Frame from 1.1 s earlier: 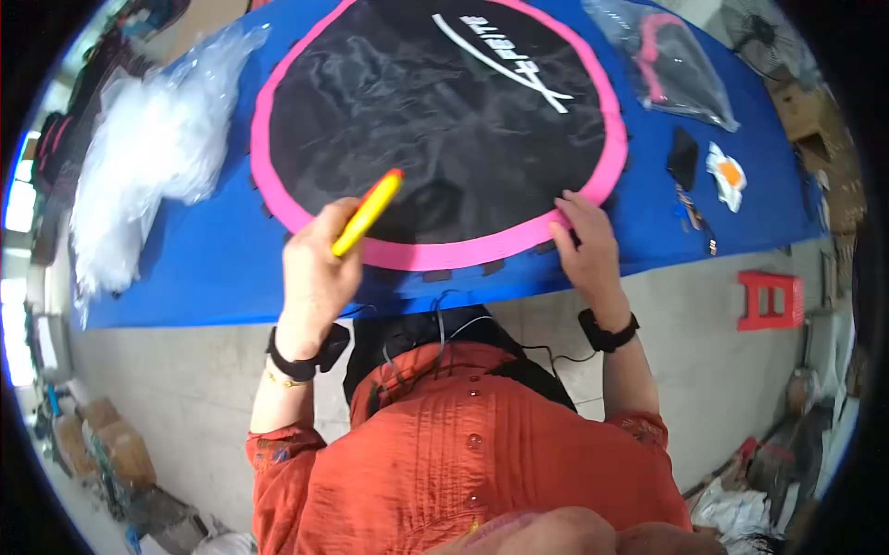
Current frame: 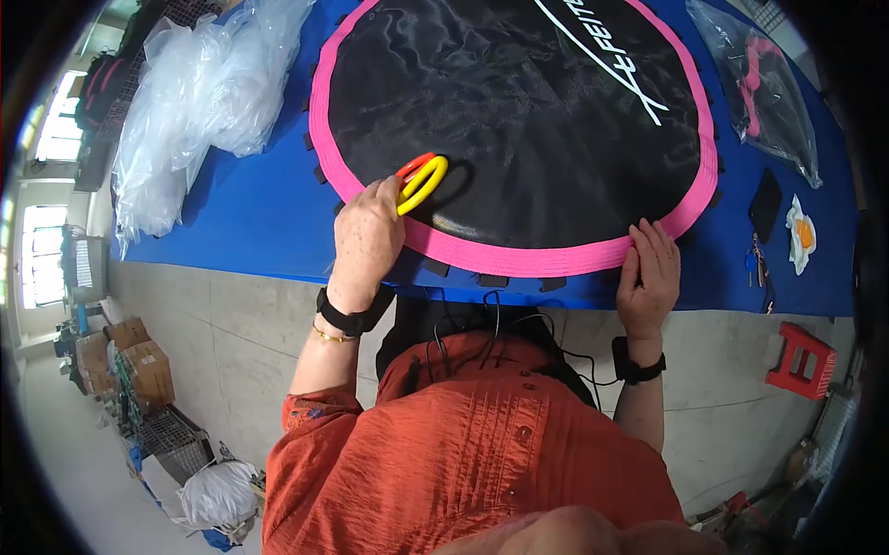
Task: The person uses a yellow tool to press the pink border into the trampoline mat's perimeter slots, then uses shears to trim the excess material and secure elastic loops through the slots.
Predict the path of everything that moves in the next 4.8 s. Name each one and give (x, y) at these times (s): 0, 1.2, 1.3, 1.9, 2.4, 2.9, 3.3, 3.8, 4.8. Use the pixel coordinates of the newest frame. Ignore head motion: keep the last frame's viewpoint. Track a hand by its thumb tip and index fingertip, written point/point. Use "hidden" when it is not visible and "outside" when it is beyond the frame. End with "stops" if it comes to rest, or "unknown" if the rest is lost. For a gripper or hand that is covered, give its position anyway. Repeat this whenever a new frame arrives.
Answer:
scissors with yellow and red handles: (407, 198) (409, 193) (427, 208) (417, 239) (437, 249) (453, 260) (459, 248) (403, 188) (399, 196)
left hand: (389, 208)/(397, 181) (392, 199)/(395, 186) (408, 214)/(413, 198) (399, 243)/(404, 223) (416, 254)/(420, 231) (431, 264)/(438, 239) (439, 250)/(447, 225) (384, 199)/(389, 180) (385, 205)/(387, 185)

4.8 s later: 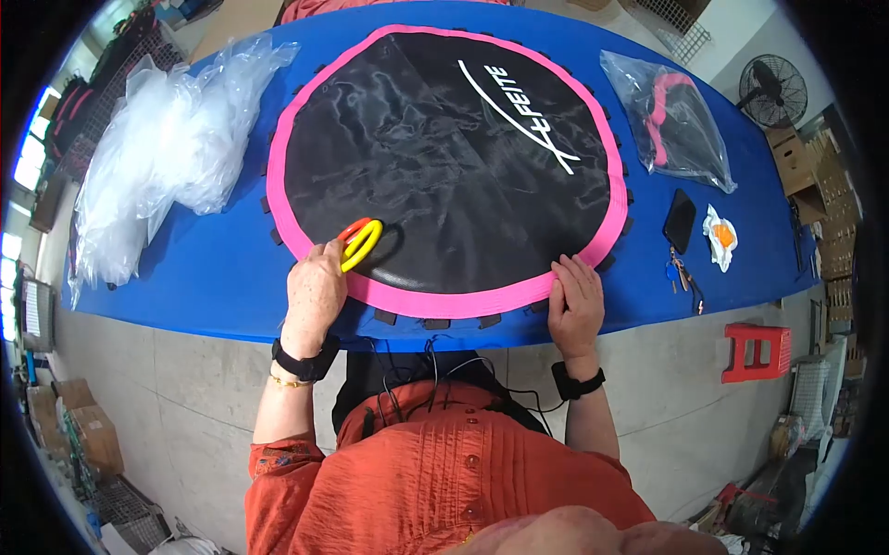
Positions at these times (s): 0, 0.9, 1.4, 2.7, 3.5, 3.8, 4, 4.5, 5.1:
scissors with yellow and red handles: (349, 255) (350, 254) (350, 253) (349, 254) (333, 264) (334, 264) (332, 267) (340, 270) (395, 256)
left hand: (336, 264)/(338, 246) (336, 263)/(339, 246) (336, 263)/(339, 247) (336, 264)/(339, 244) (336, 268)/(336, 250) (334, 268)/(334, 249) (332, 269)/(333, 252) (329, 272)/(335, 253) (425, 268)/(408, 217)
right hand: (557, 280)/(556, 264) (558, 279)/(557, 265) (558, 280)/(557, 265) (559, 280)/(557, 264) (555, 277)/(553, 262) (558, 276)/(556, 261) (559, 276)/(558, 261) (559, 281)/(558, 264) (471, 351)/(493, 275)

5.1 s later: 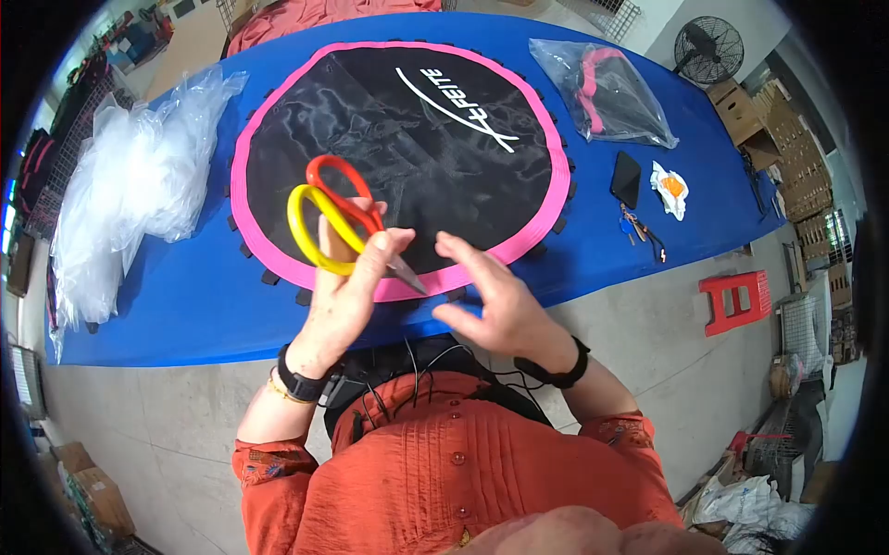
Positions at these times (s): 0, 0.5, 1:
scissors with yellow and red handles: (354, 232) (416, 257) (507, 218)
left hand: (381, 237)/(361, 197) (454, 283)/(419, 221) (401, 294)/(398, 266)
right hand: (439, 315)/(446, 238) (441, 281)/(435, 251) (512, 232)/(522, 232)

